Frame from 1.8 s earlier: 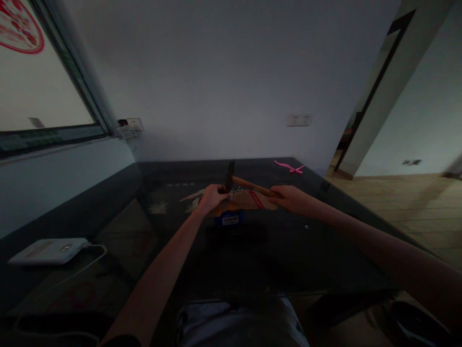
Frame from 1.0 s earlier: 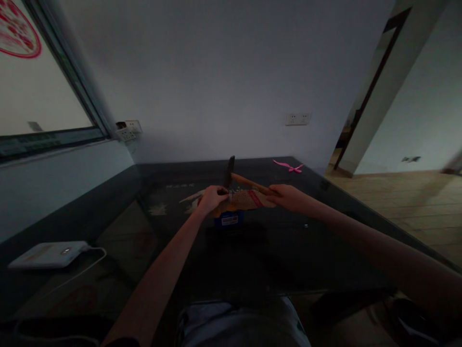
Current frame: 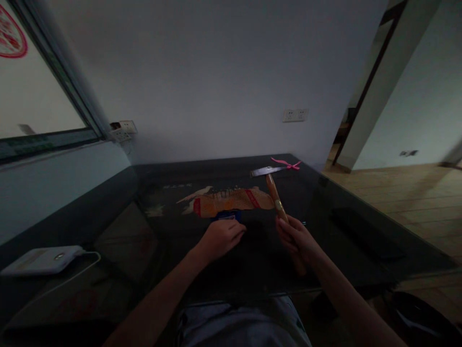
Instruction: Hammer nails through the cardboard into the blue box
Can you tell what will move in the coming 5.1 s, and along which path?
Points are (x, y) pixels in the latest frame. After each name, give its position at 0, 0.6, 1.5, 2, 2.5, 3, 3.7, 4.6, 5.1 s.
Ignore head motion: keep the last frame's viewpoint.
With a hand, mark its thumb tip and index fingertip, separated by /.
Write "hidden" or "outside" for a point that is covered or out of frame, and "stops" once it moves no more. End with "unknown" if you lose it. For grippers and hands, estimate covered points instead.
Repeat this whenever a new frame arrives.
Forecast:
wooden-handled hammer: (276, 198) (273, 202) (275, 204) (273, 203) (260, 177) (255, 177) (255, 179) (274, 195) (284, 198)
left hand: (239, 233)/(244, 231) (233, 235)/(235, 237) (233, 187)/(234, 186) (232, 191)/(233, 189) (233, 191)/(233, 191) (233, 192)/(233, 192) (233, 193)/(232, 192) (229, 187)/(228, 177) (226, 232)/(230, 230)
right hand: (278, 220)/(278, 225) (275, 223)/(276, 228) (276, 221)/(280, 228) (274, 221)/(277, 228) (272, 194)/(281, 198) (270, 191)/(277, 195) (271, 195)/(278, 199) (279, 212)/(278, 218) (283, 218)/(287, 225)

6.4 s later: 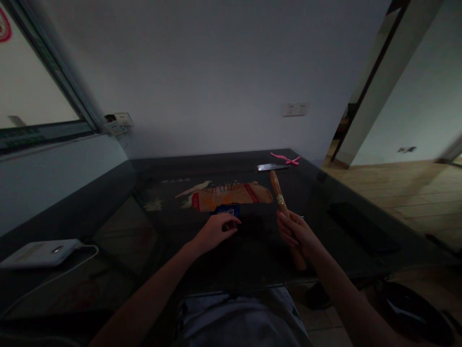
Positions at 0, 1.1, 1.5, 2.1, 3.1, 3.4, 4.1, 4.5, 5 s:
wooden-handled hammer: (279, 196) (278, 197) (278, 197) (265, 171) (257, 174) (257, 177) (257, 177) (258, 176) (259, 174)
left hand: (236, 230)/(240, 225) (235, 181)/(236, 181) (236, 183)/(235, 183) (235, 185)/(234, 185) stops
right hand: (279, 213)/(284, 222) (278, 214)/(283, 222) (278, 214)/(281, 222) (275, 189)/(285, 193) (273, 188)/(282, 191) stops

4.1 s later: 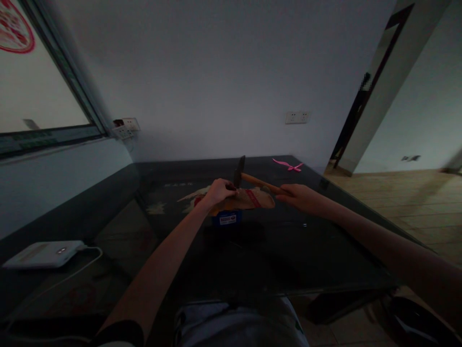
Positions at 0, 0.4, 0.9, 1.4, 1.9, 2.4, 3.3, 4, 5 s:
wooden-handled hammer: (260, 183) (260, 182) (262, 180) (259, 186) (261, 182) (267, 182) (280, 203) (278, 203) (275, 198)
left hand: (237, 192)/(236, 191) (236, 192)/(236, 191) (236, 192)/(236, 191) (236, 193)/(237, 190) (236, 193)/(236, 191) (237, 193)/(238, 192) (237, 244)/(237, 243) (240, 183)/(239, 183) (239, 189)/(240, 188)
right hand: (277, 197)/(283, 201) (276, 197)/(284, 201) (276, 196)/(283, 200) (275, 199)/(282, 202) (276, 198)/(283, 202) (277, 200)/(284, 206) (280, 220)/(283, 227) (279, 220)/(283, 227) (276, 214)/(281, 222)

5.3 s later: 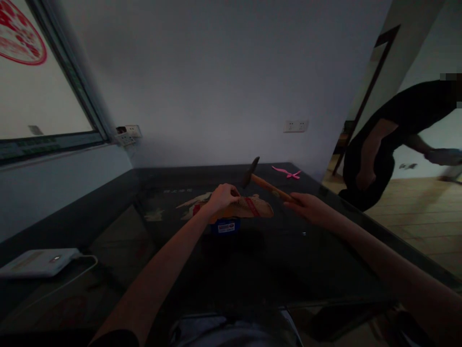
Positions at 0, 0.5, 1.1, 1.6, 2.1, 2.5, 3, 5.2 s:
wooden-handled hammer: (269, 187) (261, 184) (262, 188) (262, 189) (261, 193) (272, 187) (295, 198) (276, 220)
right hand: (283, 205)/(292, 210) (277, 201)/(285, 205) (278, 204)/(285, 208) (279, 204)/(286, 208) (278, 206)/(284, 210) (284, 206)/(292, 212) (300, 211)/(291, 208) (288, 224)/(285, 219)

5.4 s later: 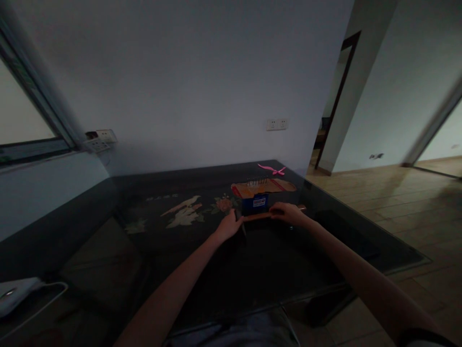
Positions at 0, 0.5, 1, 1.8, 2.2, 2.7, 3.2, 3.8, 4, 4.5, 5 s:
left hand: (243, 217)/(238, 214) (245, 217)/(238, 217) (245, 218)/(239, 219) (250, 207)/(246, 203) (249, 208)/(246, 201) (240, 224)/(239, 213) (241, 224)/(240, 212) (238, 223)/(238, 210) (226, 219)/(230, 214) (220, 225)/(223, 223) (222, 226)/(224, 224)
right hand: (272, 217)/(269, 212) (272, 216)/(269, 213) (272, 218)/(269, 214) (270, 203)/(267, 199) (272, 205)/(270, 200) (273, 215)/(275, 213) (271, 212)/(274, 211) (276, 213)/(279, 208) (276, 212)/(275, 212) (262, 222)/(260, 215) (263, 217)/(260, 214)

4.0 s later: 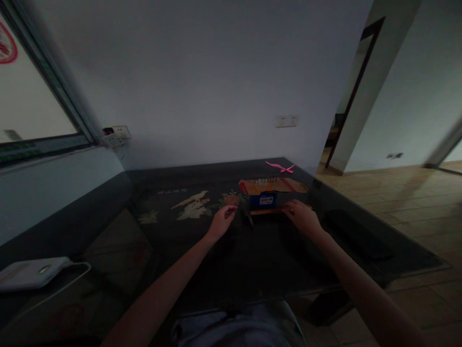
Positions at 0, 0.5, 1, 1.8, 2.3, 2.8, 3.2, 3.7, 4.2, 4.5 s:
left hand: (234, 214)/(238, 209) (227, 220)/(231, 217) (229, 221)/(232, 219) (221, 213)/(227, 206) (223, 214)/(231, 210) stops
right hand: (284, 209)/(283, 210) (269, 218)/(267, 211) (271, 214)/(267, 211) (211, 235)/(206, 220) stops

